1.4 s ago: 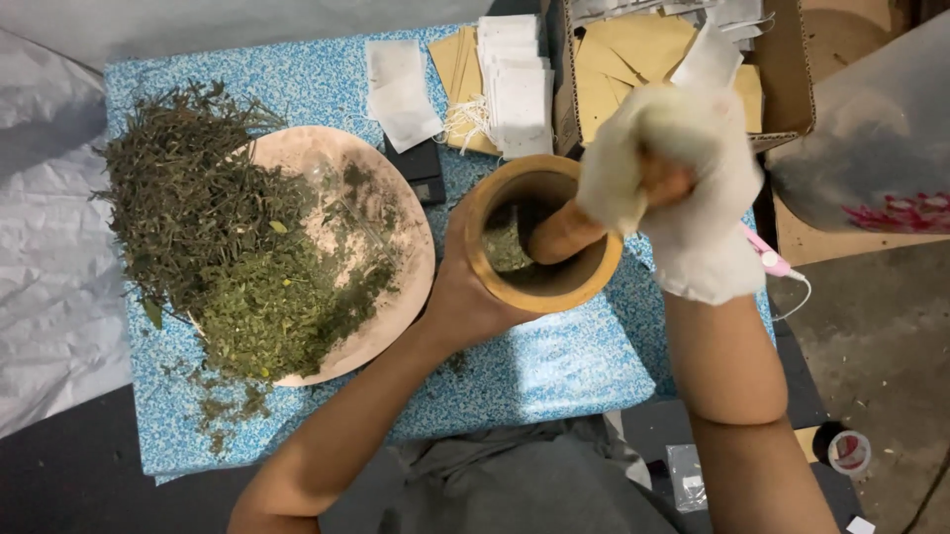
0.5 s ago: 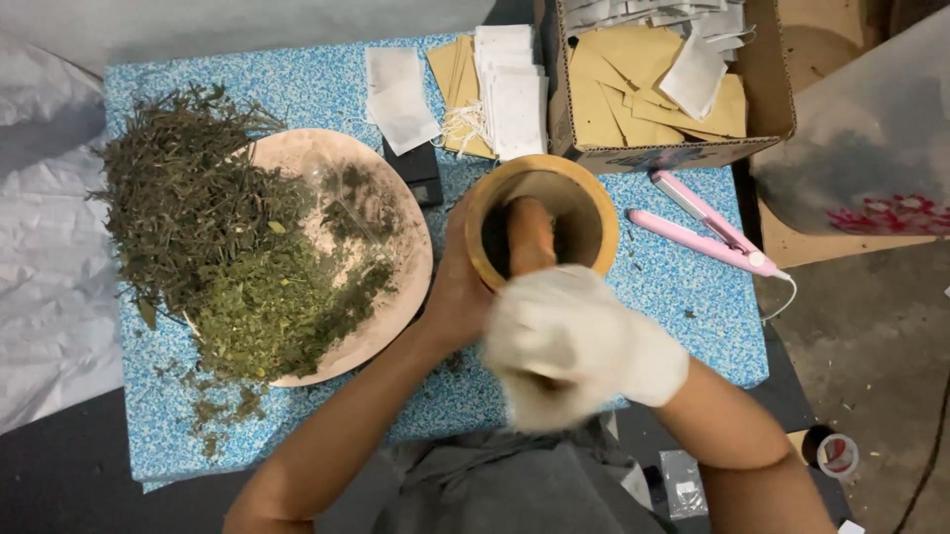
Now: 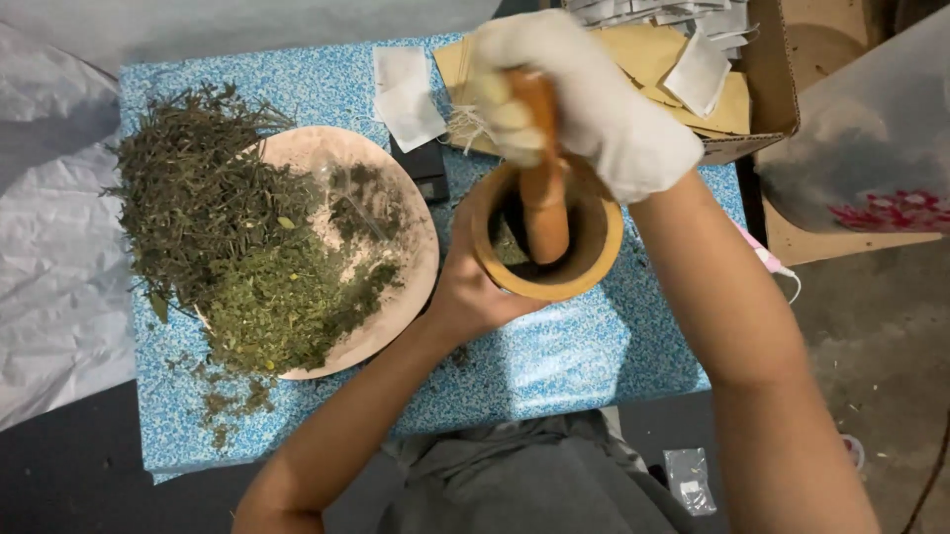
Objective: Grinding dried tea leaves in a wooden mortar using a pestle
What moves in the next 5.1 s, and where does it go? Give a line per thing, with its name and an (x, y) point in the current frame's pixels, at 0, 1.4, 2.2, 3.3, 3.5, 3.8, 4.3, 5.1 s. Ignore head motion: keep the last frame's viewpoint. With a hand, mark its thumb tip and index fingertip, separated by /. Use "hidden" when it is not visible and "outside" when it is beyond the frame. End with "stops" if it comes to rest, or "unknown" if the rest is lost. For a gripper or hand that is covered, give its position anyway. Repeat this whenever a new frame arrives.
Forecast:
wooden pestle: (539, 166) (527, 164) (558, 253) (610, 214) (597, 237) (585, 222) (575, 231) (583, 211)
left hand: (566, 289)/(497, 181) (564, 280)/(504, 175) (561, 274)/(498, 173) (576, 276)/(523, 171) (575, 283)/(522, 172) (580, 277)/(540, 170) (575, 273)/(538, 166) (579, 277)/(535, 163)
right hand: (476, 59)/(515, 108) (450, 68)/(501, 98) (607, 329)/(597, 342) (577, 251)/(581, 219) (577, 260)/(556, 222) (555, 254)/(544, 206) (551, 258)/(518, 213) (558, 241)/(532, 195)

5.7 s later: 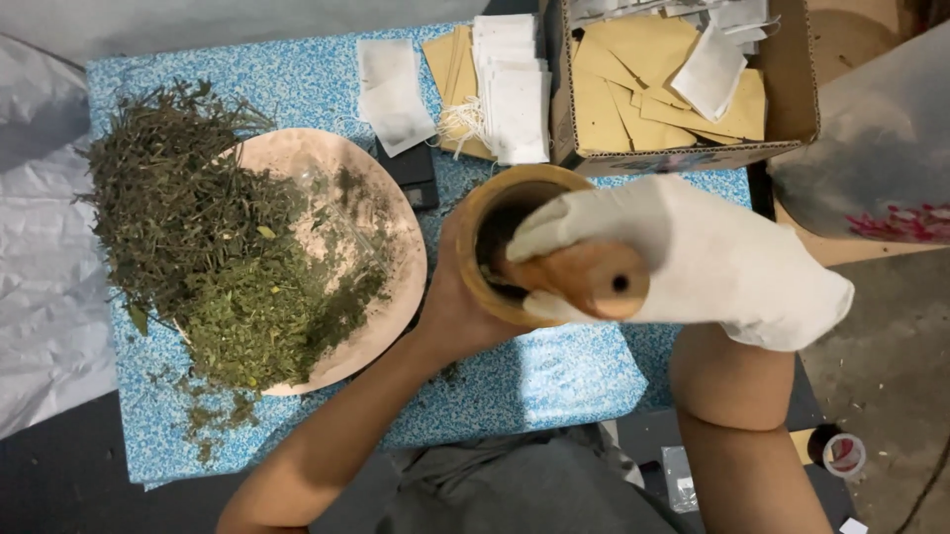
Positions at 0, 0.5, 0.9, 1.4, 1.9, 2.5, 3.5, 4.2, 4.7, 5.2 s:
wooden pestle: (572, 276) (578, 246) (580, 250) (591, 252) (592, 289) (586, 254) (589, 290) (597, 282) (586, 301) (577, 272)
left hand: (565, 311)/(517, 193) (566, 307)/(522, 183) (539, 276)/(532, 193) (565, 312)/(515, 191) stops
right hand: (543, 305)/(511, 262) (560, 273)/(517, 229) (569, 281)/(518, 236) (569, 286)/(532, 232) (596, 295)/(545, 246) (566, 283)/(527, 233) (571, 297)/(525, 271) (574, 302)/(542, 262) (567, 313)/(520, 274) (570, 285)/(518, 252)

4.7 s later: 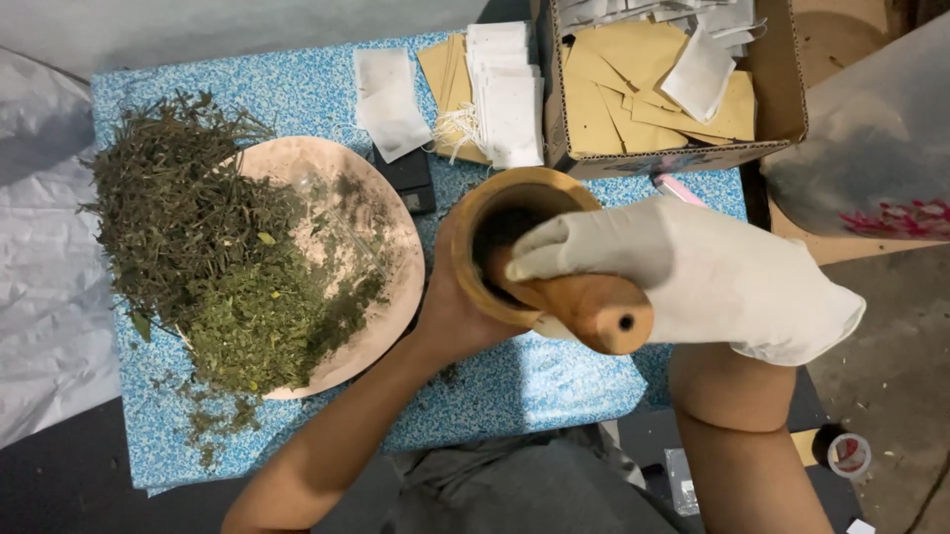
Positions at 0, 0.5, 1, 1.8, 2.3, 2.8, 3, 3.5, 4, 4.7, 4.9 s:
wooden pestle: (574, 301) (566, 273) (577, 278) (573, 288) (566, 279) (569, 267) (574, 292) (566, 283) (565, 263) (567, 294) (575, 270)
left hand: (553, 309)/(501, 197) (551, 311)/(496, 201) (548, 318)/(481, 201) (549, 319)/(487, 201) (552, 316)/(493, 199) (554, 312)/(498, 198) (550, 315)/(490, 196) (551, 317)/(492, 197) (558, 304)/(516, 196) (546, 316)/(486, 199) (550, 310)/(508, 203)
right hand: (555, 313)/(509, 275) (559, 285)/(508, 255) (566, 289)/(524, 256) (608, 280)/(594, 233) (557, 297)/(509, 254) (566, 283)/(511, 260) (562, 299)/(520, 264) (548, 287)/(503, 265) (554, 281)/(512, 248) (556, 299)/(505, 278) (564, 283)/(525, 253)

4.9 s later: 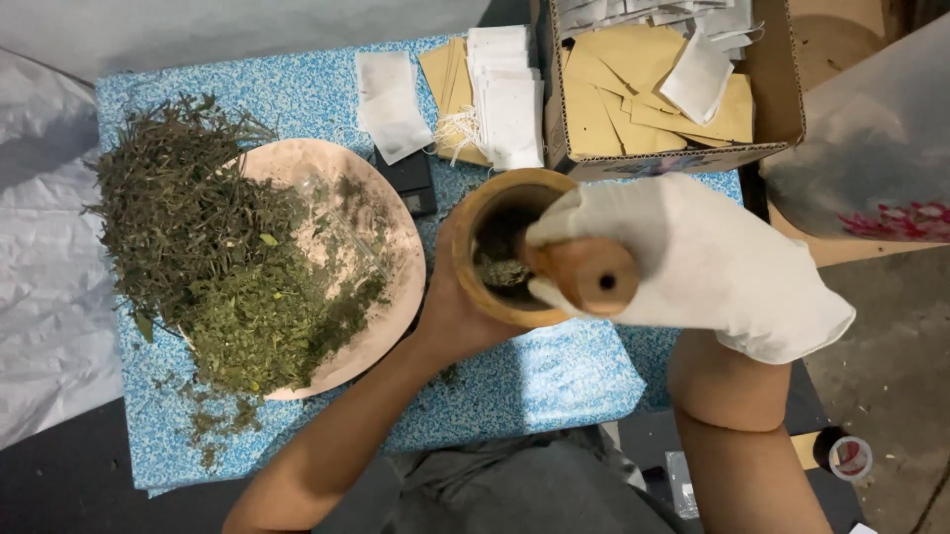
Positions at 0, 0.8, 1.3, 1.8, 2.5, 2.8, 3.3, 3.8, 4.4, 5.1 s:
wooden pestle: (576, 268) (577, 282) (567, 293) (564, 283) (579, 285) (578, 256) (577, 283) (572, 303) (574, 245) (573, 280)
left hand: (552, 309)/(509, 203) (552, 316)/(495, 197) (549, 317)/(492, 200) (552, 315)/(497, 198) (554, 319)/(491, 197) (559, 313)/(508, 195) (550, 322)/(487, 199) (547, 316)/(482, 202) (549, 319)/(484, 198) (551, 322)/(492, 198)
right hand: (565, 282)/(526, 252) (566, 292)/(527, 258) (549, 311)/(518, 266) (555, 303)/(508, 265) (554, 311)/(515, 256) (553, 279)/(525, 235) (558, 303)/(521, 260) (560, 303)/(509, 281) (563, 277)/(522, 226) (562, 293)/(509, 262)

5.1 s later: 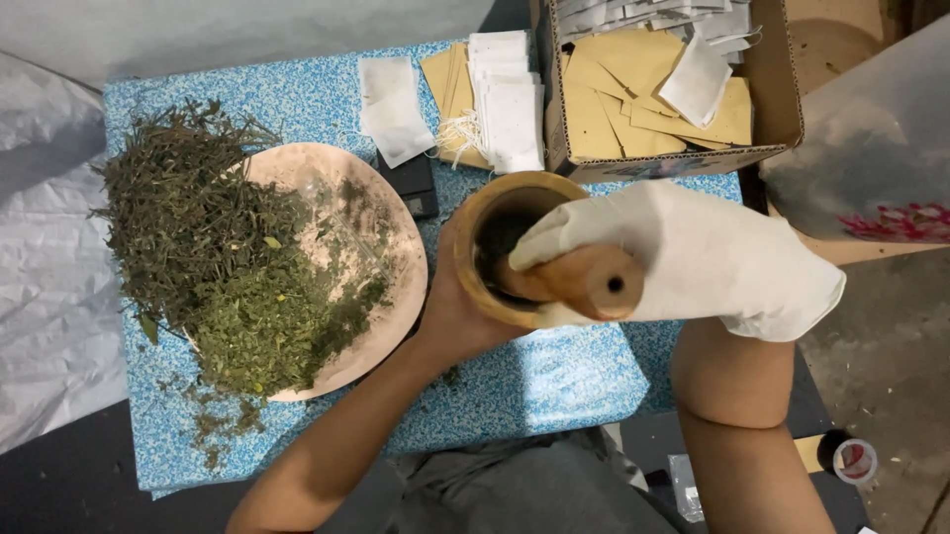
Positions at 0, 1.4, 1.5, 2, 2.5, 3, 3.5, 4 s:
wooden pestle: (572, 279) (588, 273) (573, 291) (563, 270) (572, 246) (578, 269) (562, 277) (554, 257)
left hand: (550, 321)/(492, 199) (558, 317)/(497, 202) (551, 314)/(488, 202) (553, 318)/(488, 199) (550, 316)/(494, 203) (555, 317)/(502, 195) (545, 317)/(488, 202) (540, 293)/(525, 198)
right hand: (561, 292)/(509, 262) (577, 288)/(529, 257) (564, 302)/(514, 278) (546, 294)/(508, 263) (545, 283)/(522, 236) (549, 293)/(531, 261) (555, 304)/(517, 250) (545, 277)/(506, 240)

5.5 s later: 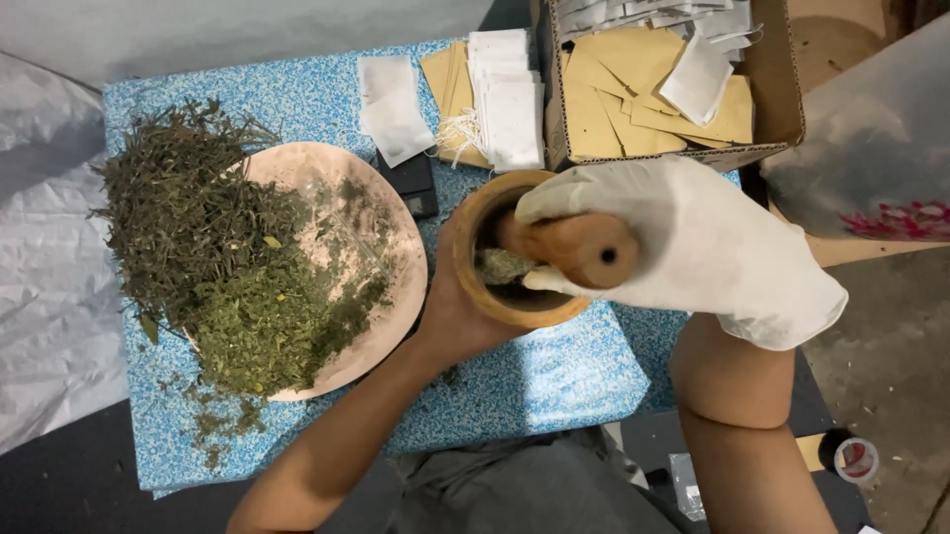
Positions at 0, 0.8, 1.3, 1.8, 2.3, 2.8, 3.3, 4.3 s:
wooden pestle: (570, 245) (502, 329) (483, 292) (560, 181) (609, 217) (575, 296) (591, 280) (591, 297)
wooden mortar: (528, 249) (531, 232) (528, 228) (534, 253) (541, 226) (510, 290) (519, 262) (519, 261)
left hand: (559, 313)/(490, 195) (540, 310)/(485, 201) (556, 307)/(525, 215) (561, 290)/(533, 190) (499, 232)/(541, 195) (563, 322)/(507, 234) (545, 308)/(511, 210) (562, 335)/(515, 213)
right hand: (550, 276)/(521, 215) (517, 290)/(517, 271) (433, 279)/(441, 293) (526, 88)/(540, 97) (688, 130)/(684, 135) (662, 274)/(659, 262) (629, 290)/(647, 266) (562, 322)/(563, 268)

